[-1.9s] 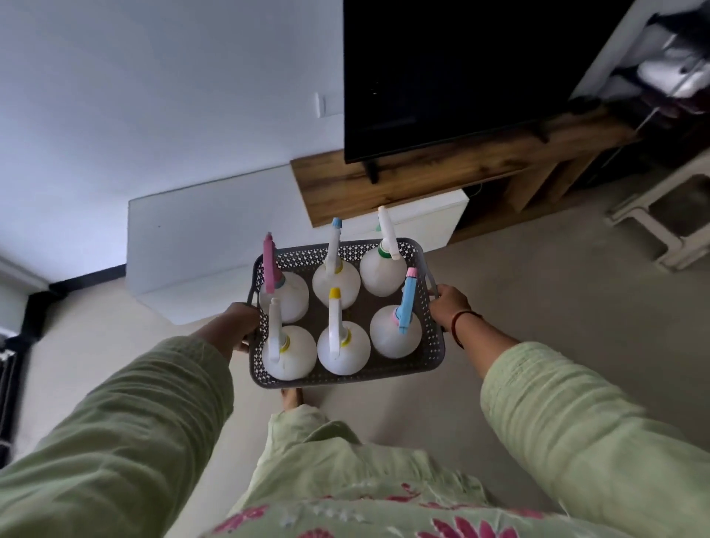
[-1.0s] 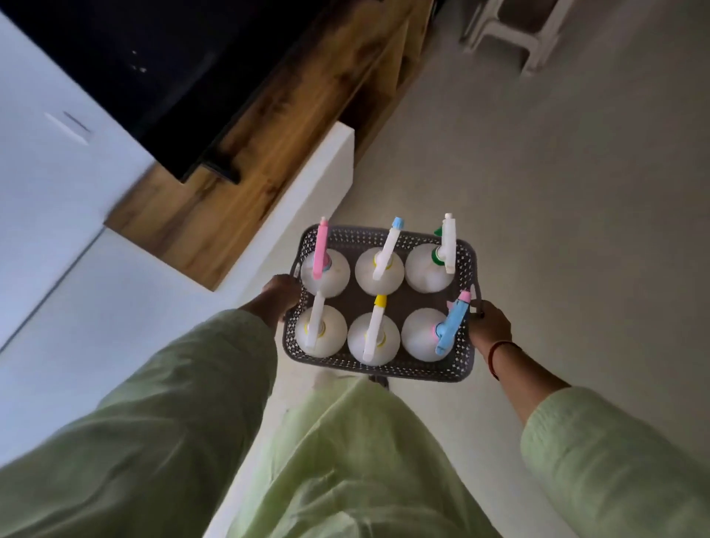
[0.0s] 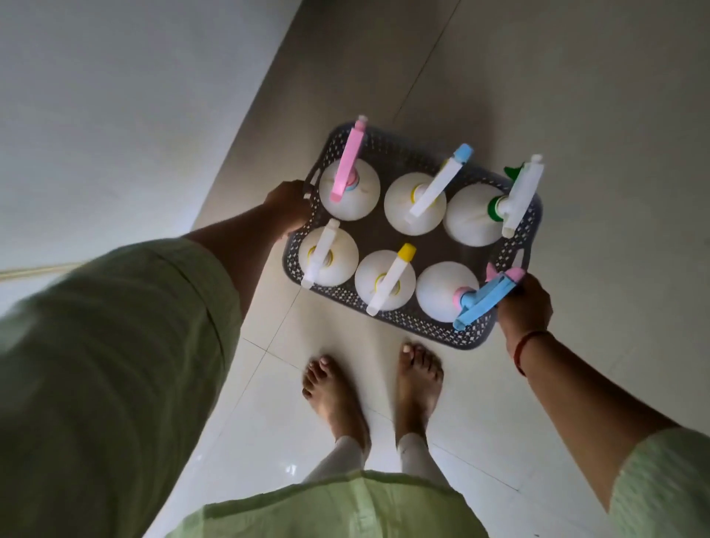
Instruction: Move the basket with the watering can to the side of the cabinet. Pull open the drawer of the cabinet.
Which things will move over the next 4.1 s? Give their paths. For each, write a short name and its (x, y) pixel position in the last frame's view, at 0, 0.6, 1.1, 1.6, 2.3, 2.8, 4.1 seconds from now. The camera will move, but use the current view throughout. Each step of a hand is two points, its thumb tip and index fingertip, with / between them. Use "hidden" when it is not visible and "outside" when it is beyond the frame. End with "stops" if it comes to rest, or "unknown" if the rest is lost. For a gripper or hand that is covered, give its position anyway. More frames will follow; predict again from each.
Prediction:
white cabinet drawer: (17, 291) (17, 291) (17, 291) (17, 291) (17, 291) (17, 291) (173, 324)
left hand: (331, 377)/(319, 363) (329, 367)/(317, 357) (331, 365)/(315, 346) (281, 324)/(276, 308) outside/(41, 511) outside outside
right hand: (503, 277)/(499, 275) (507, 269)/(504, 267) (492, 280)/(503, 275) (563, 238)/(544, 229) (251, 324)/(205, 321) outside outside

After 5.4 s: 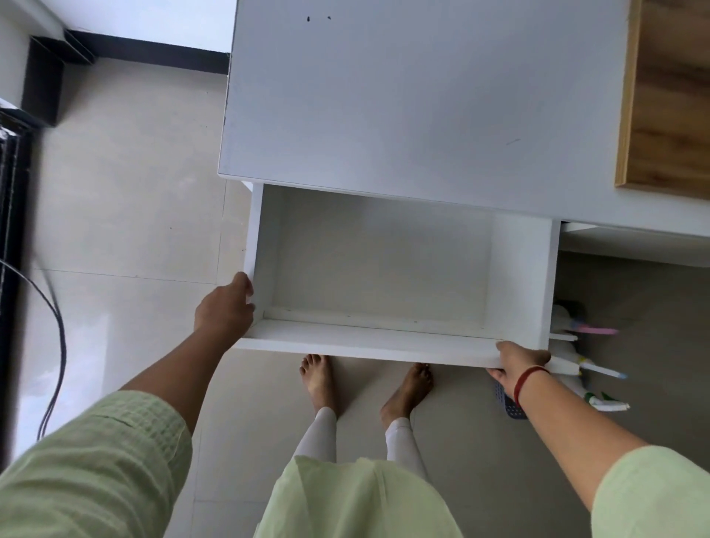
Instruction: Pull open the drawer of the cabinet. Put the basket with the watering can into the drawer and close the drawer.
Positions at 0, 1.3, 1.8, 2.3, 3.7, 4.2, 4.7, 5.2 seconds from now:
gray basket of spray bottles: (557, 361) (557, 361) (557, 361) (557, 361) (623, 395) outside outside (557, 308)
white cabinet drawer: (394, 316) (344, 313) stops
left hand: (246, 301)/(243, 293) (489, 322)/(487, 289) (636, 362)/(641, 336) (561, 311)/(559, 299) (601, 324)/(599, 313) (677, 315)/(663, 304) (606, 289)/(601, 276) (408, 290)/(408, 266)
right hand: (495, 346)/(526, 347) (616, 365)/(651, 363) (681, 438)/(702, 449) (577, 429)/(589, 442) (638, 456)/(627, 460) outside outside (692, 322)/(675, 326)

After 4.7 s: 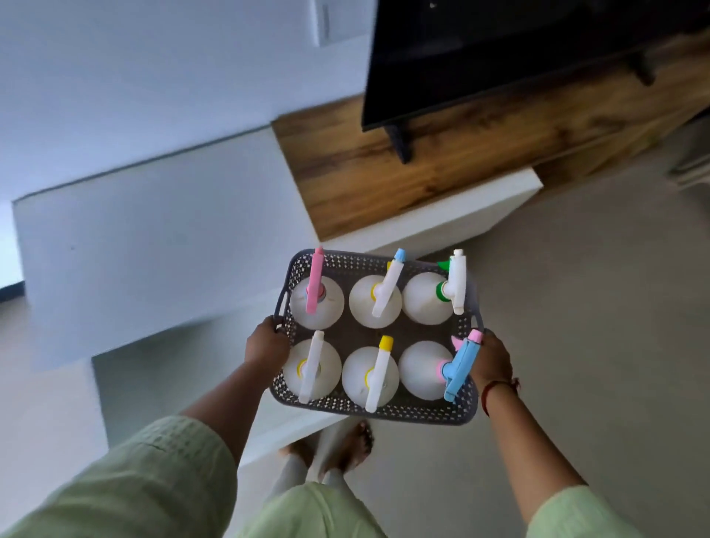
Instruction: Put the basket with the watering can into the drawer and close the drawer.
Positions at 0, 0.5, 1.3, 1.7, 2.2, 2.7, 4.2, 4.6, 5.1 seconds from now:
gray basket of spray bottles: (375, 336) (242, 360) (200, 381) (213, 380) (224, 374) (226, 366) (202, 366) stops
white cabinet drawer: (183, 394) (183, 394) (183, 394) (183, 394) (183, 394) (183, 394) (183, 394) (162, 452) (165, 428)
left hand: (278, 332)/(286, 321) (146, 396)/(157, 378) (115, 442)/(123, 420) (136, 431)/(144, 413) (162, 417)/(167, 403) (173, 402)/(178, 391) (193, 430)/(177, 423) (234, 486)/(210, 443) (205, 461)/(202, 403)
right hand: (463, 334)/(465, 342) (339, 325)/(347, 328) (295, 331)/(296, 334) (304, 337)/(304, 342) (302, 336)/(305, 342) (296, 339)/(301, 340) (295, 377)/(306, 364) (296, 445)/(298, 410) (310, 415)/(293, 379)

